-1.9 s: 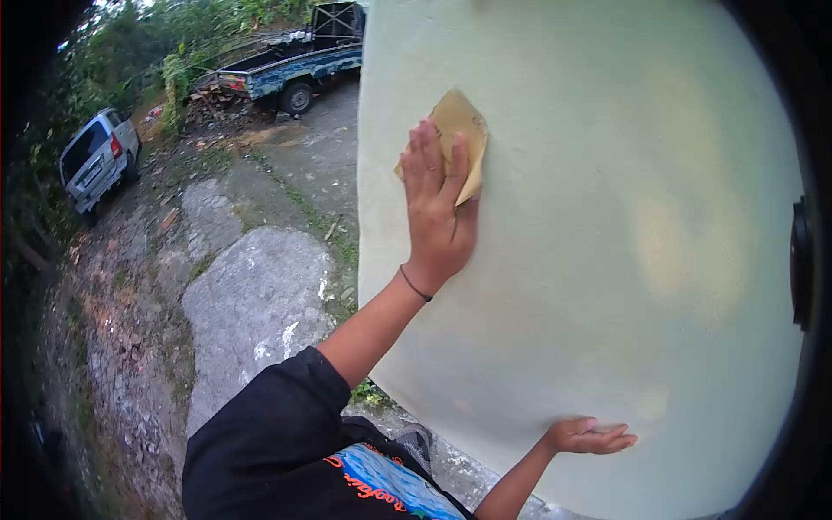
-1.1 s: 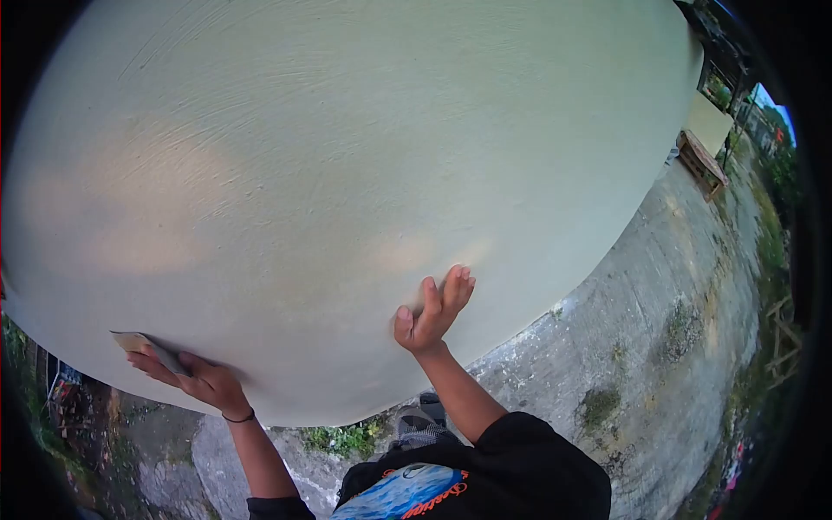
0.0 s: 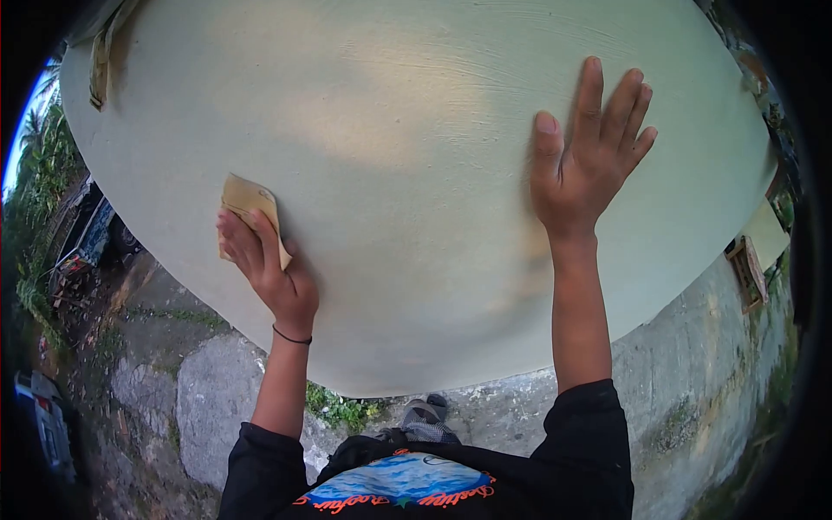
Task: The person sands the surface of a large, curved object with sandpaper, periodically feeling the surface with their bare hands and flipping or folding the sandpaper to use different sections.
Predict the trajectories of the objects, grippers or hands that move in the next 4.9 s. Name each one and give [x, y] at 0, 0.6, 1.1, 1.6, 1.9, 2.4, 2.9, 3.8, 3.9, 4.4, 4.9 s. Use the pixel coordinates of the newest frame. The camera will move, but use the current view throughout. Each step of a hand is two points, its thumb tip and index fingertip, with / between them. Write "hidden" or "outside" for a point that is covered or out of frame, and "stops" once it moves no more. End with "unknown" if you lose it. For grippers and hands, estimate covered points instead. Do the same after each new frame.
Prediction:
tan and gray sandpaper sheet: [252, 214] [277, 230] [220, 245] [213, 263] [315, 333] [276, 294] [235, 272] [323, 346] [276, 320] [271, 326] [316, 344]
left hand: [283, 244]/[259, 204] [304, 258]/[276, 219] [262, 256]/[220, 230] [246, 278]/[208, 265] [332, 340]/[310, 323] [303, 305]/[272, 288] [271, 280]/[232, 261] [343, 359]/[317, 339] [306, 327]/[271, 315] [303, 332]/[272, 323] [331, 352]/[306, 335]
right hand: [544, 114]/[589, 60] [526, 134]/[563, 83] [553, 125]/[570, 102] [529, 151]/[585, 86] [527, 157]/[582, 92] unknown

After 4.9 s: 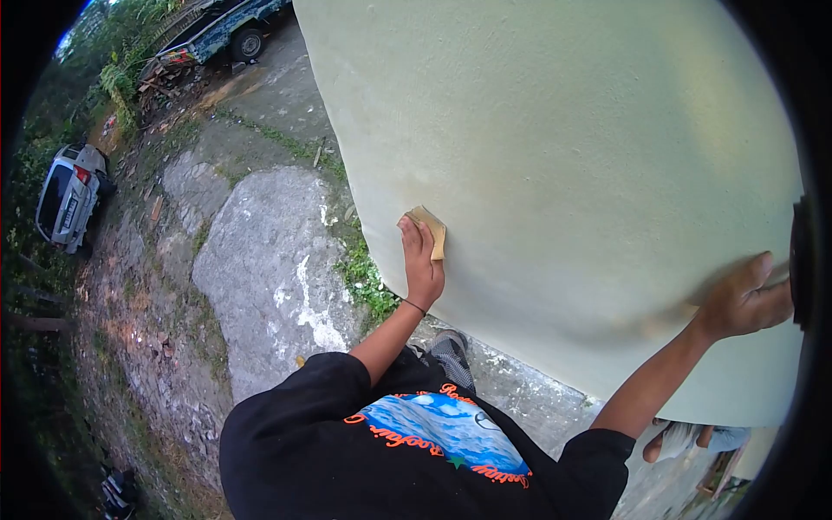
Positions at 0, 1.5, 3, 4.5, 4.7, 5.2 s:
tan and gray sandpaper sheet: [426, 229] [732, 379] hidden [630, 172] hidden [507, 272]
left hand: [434, 245]/[424, 213] [466, 227]/[430, 193] [471, 307]/[463, 272] [452, 233]/[450, 202] [455, 248]/[454, 219] [496, 294]/[493, 233]

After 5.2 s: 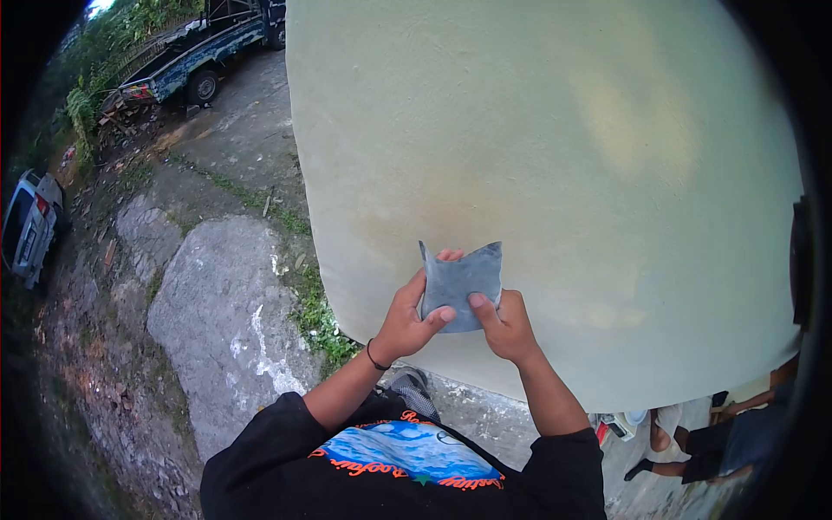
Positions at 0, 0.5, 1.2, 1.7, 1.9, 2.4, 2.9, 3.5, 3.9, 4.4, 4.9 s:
tan and gray sandpaper sheet: [462, 285] [394, 170] [416, 139] [442, 190] [502, 84] [562, 211] [512, 115] [536, 101] [547, 173] [530, 224] [522, 249]
left hand: [455, 303]/[447, 254] [402, 206]/[391, 165] [436, 174]/[430, 128] [448, 216]/[459, 178] [511, 135]/[532, 82] [548, 238]/[571, 203] [511, 161]/[524, 101] [527, 158]/[549, 101] [537, 209]/[556, 162] [512, 249]/[528, 208] [506, 267]/[522, 232]
right hand: [469, 304]/[461, 293] [642, 315]/[668, 315] [634, 314]/[662, 314] unknown

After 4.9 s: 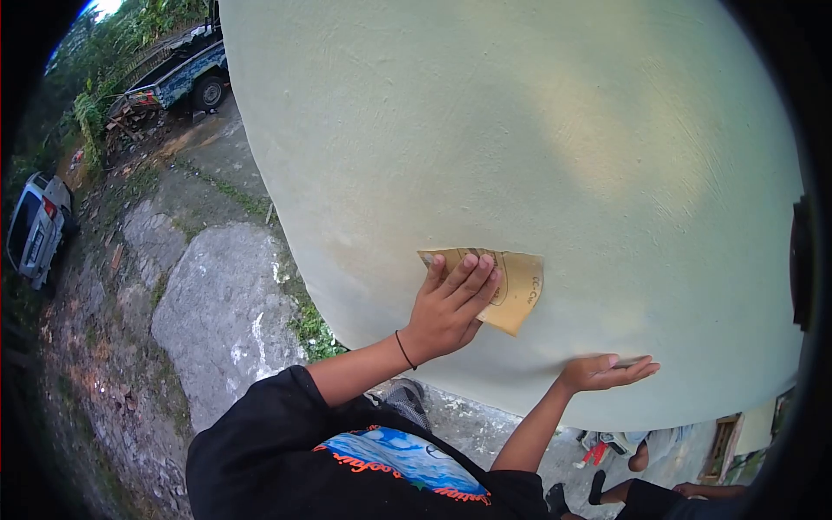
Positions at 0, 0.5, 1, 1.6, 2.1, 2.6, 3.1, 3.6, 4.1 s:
tan and gray sandpaper sheet: [494, 283] [472, 242] [482, 205] [422, 251] [435, 161] [324, 87] [307, 99] [329, 174] [382, 228]
left hand: [477, 303]/[494, 266] [455, 268]/[471, 222] [469, 243]/[485, 189] [412, 270]/[416, 232] [429, 193]/[432, 143] [359, 123]/[336, 76] [335, 133]/[322, 90] [351, 197]/[327, 160] [390, 252]/[388, 216]

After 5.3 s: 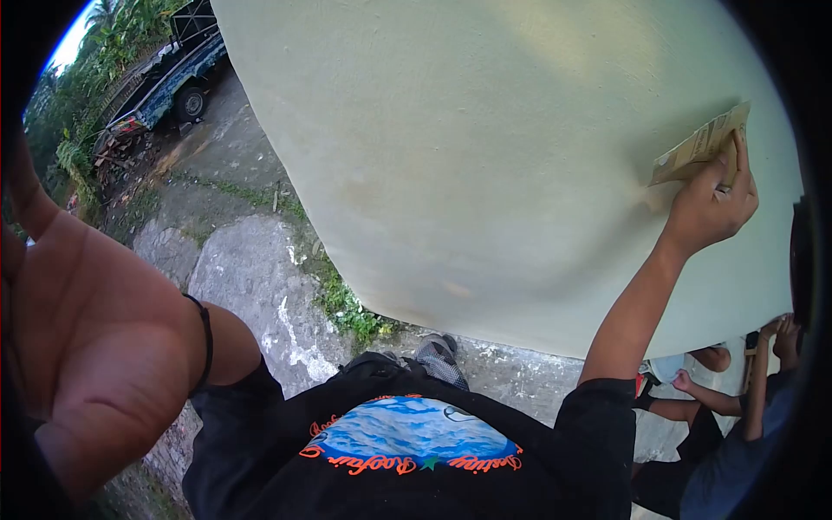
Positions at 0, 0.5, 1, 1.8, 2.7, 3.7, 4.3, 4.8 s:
tan and gray sandpaper sheet: [698, 147] [716, 97] [742, 83] hidden hidden hidden hidden hidden
right hand: [724, 159]/[735, 134] [684, 86]/[749, 98] [701, 88]/[760, 94] unknown

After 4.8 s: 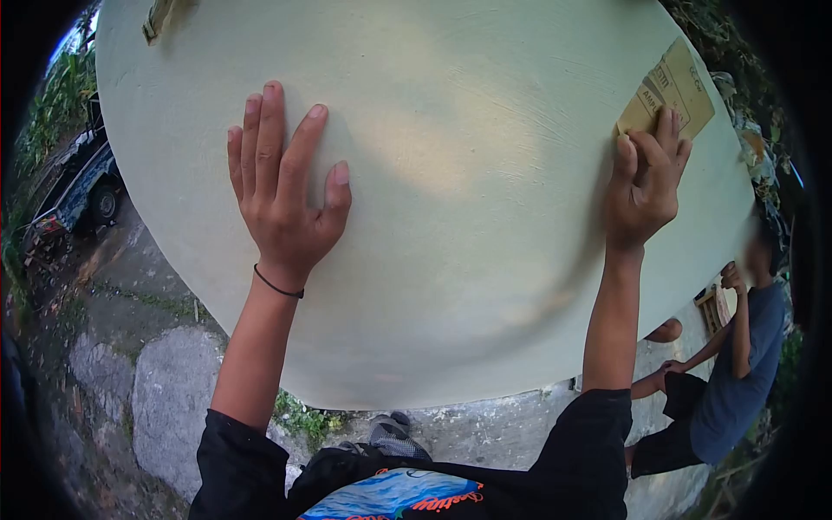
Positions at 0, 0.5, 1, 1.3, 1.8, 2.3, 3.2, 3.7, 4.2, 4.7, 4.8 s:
tan and gray sandpaper sheet: [667, 96] [673, 92] [685, 95] [570, 136] [638, 100] [651, 80] [589, 25] [566, 34] [596, 60] [542, 59] [333, 226]
right hand: [626, 137]/[639, 126] [668, 146]/[670, 142] [643, 128]/[668, 94] [551, 188]/[546, 145] [609, 153]/[614, 111] [616, 130]/[631, 88] [571, 73]/[574, 24] [559, 97]/[565, 46] [561, 134]/[574, 83] [527, 139]/[533, 88] [396, 245]/[356, 227]

